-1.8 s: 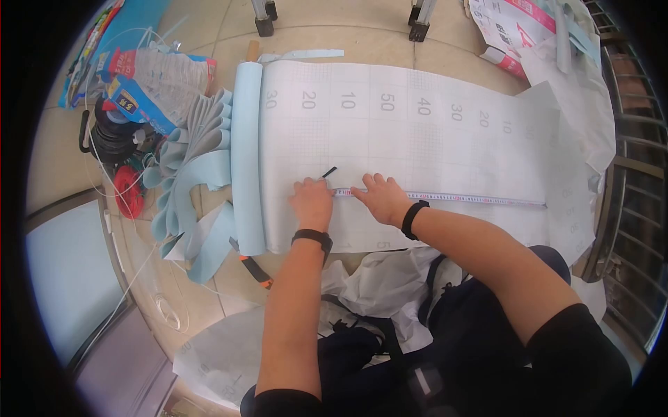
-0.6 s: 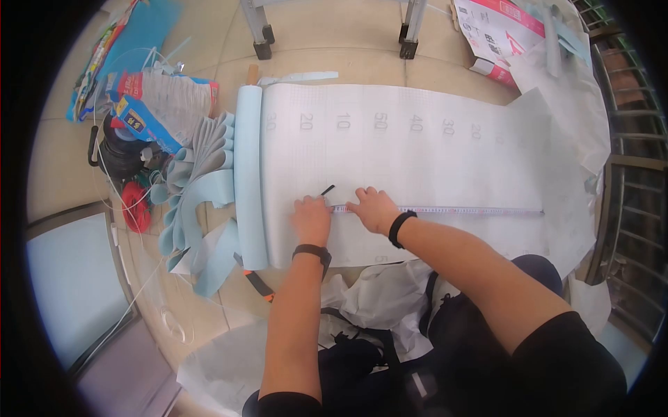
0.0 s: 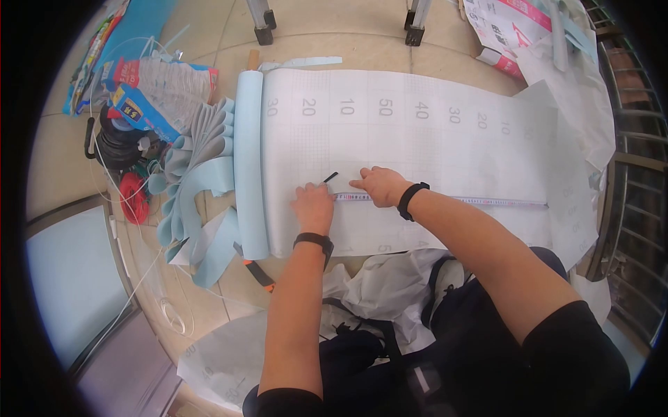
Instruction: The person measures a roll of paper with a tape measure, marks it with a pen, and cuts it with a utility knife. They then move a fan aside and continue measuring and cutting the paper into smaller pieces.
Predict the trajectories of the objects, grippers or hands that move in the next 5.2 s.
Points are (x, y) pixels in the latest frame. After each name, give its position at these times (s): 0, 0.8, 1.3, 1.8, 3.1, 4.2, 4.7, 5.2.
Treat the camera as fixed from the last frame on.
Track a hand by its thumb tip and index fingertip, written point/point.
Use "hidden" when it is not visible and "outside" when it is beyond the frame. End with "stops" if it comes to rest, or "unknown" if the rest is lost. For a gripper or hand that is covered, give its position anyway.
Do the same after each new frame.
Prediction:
yellow tape measure: (317, 195) (317, 195) (317, 195) (328, 234) (274, 348) hidden (256, 309) (256, 309)
orange and black utility knife: (259, 274) (259, 274) (259, 274) (259, 274) (259, 274) (253, 294) (246, 316) (273, 292)
left hand: (331, 197)/(323, 192) (331, 196)/(323, 193) (331, 198)/(322, 193) (347, 235)/(336, 232) (286, 347)/(279, 338) (261, 306)/(254, 303) (255, 335)/(247, 329) (280, 309)/(269, 300)
right hand: (377, 193)/(352, 184) (370, 200)/(354, 194) (366, 199)/(351, 192) (364, 197)/(353, 194) (365, 198)/(351, 193) (364, 195)/(358, 191) (357, 82)/(363, 68) (357, 81)/(361, 71)

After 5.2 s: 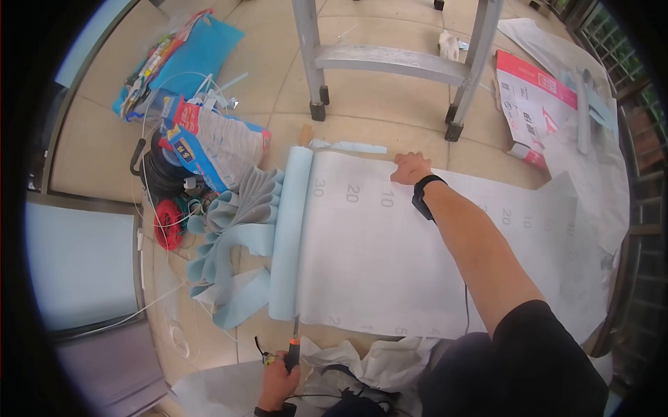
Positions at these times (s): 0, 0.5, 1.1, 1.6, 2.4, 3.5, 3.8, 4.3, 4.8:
orange and black utility knife: (293, 352) (336, 313) (376, 183) (371, 184) (374, 185) (372, 193) stops
left hand: (297, 367)/(288, 357) (337, 328)/(330, 318) (379, 201)/(367, 195) (373, 201)/(362, 196) (375, 203)/(366, 197) (374, 210)/(362, 202) stops
right hand: (398, 177)/(402, 165) (398, 165)/(400, 163) (394, 162)/(395, 158) (392, 160)/(392, 154) (391, 159)/(389, 157) (392, 162)/(377, 159) (394, 164)/(379, 162) (400, 172)/(382, 163) (396, 167)/(382, 152)

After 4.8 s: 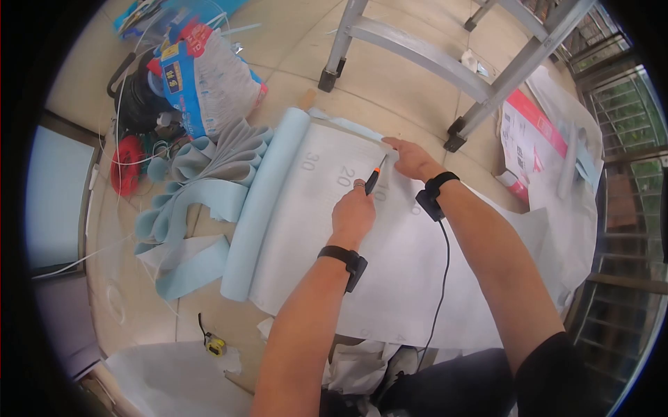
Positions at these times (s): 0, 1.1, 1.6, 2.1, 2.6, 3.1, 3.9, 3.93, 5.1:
orange and black utility knife: (373, 179) (370, 182) (366, 195) (357, 215) (350, 230) (344, 244) hidden hidden (316, 306)
left hand: (369, 197)/(358, 186) (365, 198)/(357, 190) (360, 214)/(351, 204) (352, 233)/(345, 222) (346, 249)/(339, 239) (341, 263)/(334, 254) unknown

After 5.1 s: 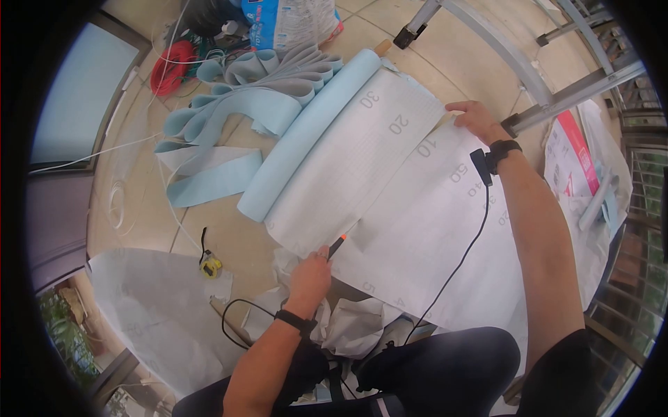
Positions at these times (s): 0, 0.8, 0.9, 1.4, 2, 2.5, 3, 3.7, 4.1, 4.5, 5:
orange and black utility knife: (336, 245) (328, 265) (328, 265) (328, 258) (345, 257) (361, 251) (349, 265) (331, 288) (327, 282) (253, 227) (296, 253)
cut sheet of numbered paper: hidden hidden hidden (452, 231) (451, 237) (455, 236) (454, 237) (452, 238) (474, 246) (471, 244) (469, 254)
left hand: (331, 263)/(324, 254) (322, 283)/(316, 273) (323, 283)/(317, 273) (322, 279)/(317, 268) (338, 277)/(333, 265) (353, 270)/(346, 256) (340, 283)/(334, 272) (323, 308)/(317, 299) (320, 298)/(311, 283) (253, 242)/(242, 227) (351, 237)/(338, 217)
right hand: (459, 123)/(447, 111) (458, 124)/(447, 112) (456, 125)/(446, 111) (384, 199)/(394, 191) (407, 205)/(387, 201) (409, 206)/(396, 205) (409, 207)/(398, 206) (412, 206)/(391, 197) (416, 202)/(408, 193) (522, 271)/(538, 268) (495, 332)/(495, 336)

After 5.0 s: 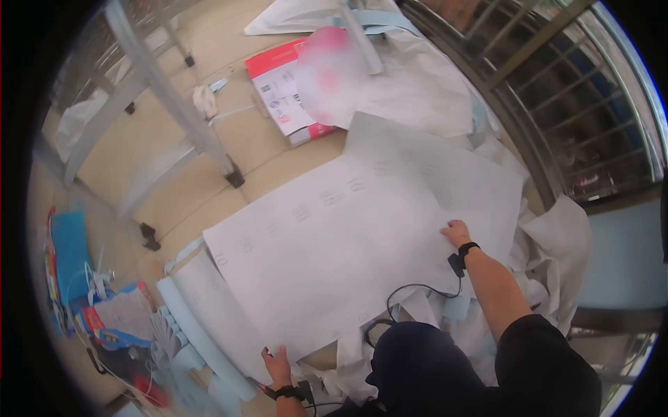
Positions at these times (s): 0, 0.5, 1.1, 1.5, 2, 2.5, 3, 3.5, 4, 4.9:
light blue paper roll: (204, 342) (204, 342) (204, 342) (204, 342) (204, 342) (204, 342) (200, 336) (218, 331) (238, 306) (198, 333)
cut sheet of numbered paper: (329, 255) (403, 225) (431, 215) (429, 213) (434, 213) (428, 208) (388, 217) stops
left hand: (279, 347)/(266, 346) (301, 298)/(295, 294) (331, 239)/(323, 238) (325, 231)/(315, 229) (333, 231)/(322, 219) (284, 259)/(271, 251) (209, 351)/(190, 348) (243, 356)/(217, 354) (260, 339)/(234, 322) (235, 359)/(213, 355)
right hand: (439, 229)/(448, 225) (506, 244)/(507, 246) (499, 281)/(498, 283) (491, 281)/(493, 285) (506, 275)/(513, 274) (516, 250)/(524, 243) (284, 311)/(288, 287) (276, 314)/(285, 308) (318, 291)/(322, 288) (318, 277)/(324, 270)

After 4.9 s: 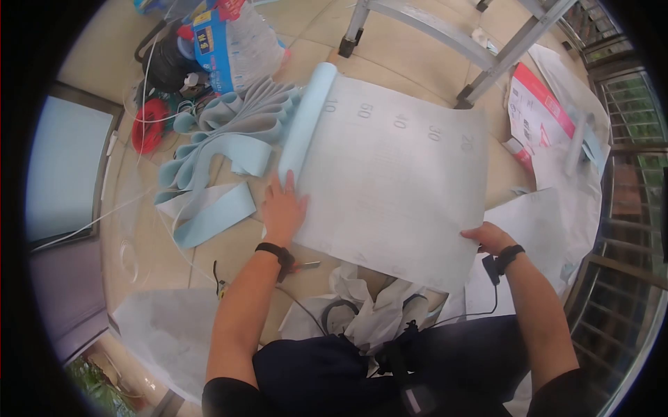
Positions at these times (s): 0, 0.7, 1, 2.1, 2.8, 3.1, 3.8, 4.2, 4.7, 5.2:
light blue paper roll: (302, 141) (334, 150) (337, 144) (315, 154) stops
left hand: (299, 199)/(287, 171) (315, 202)/(315, 178) (316, 195)/(314, 172) (170, 351)/(146, 343) unknown
right hand: (464, 231)/(461, 231) (517, 277)/(517, 280) (509, 284)/(511, 286) (514, 308)/(523, 280) outside/(474, 411) outside outside (350, 364)/(394, 345) (341, 372)/(365, 361) outside

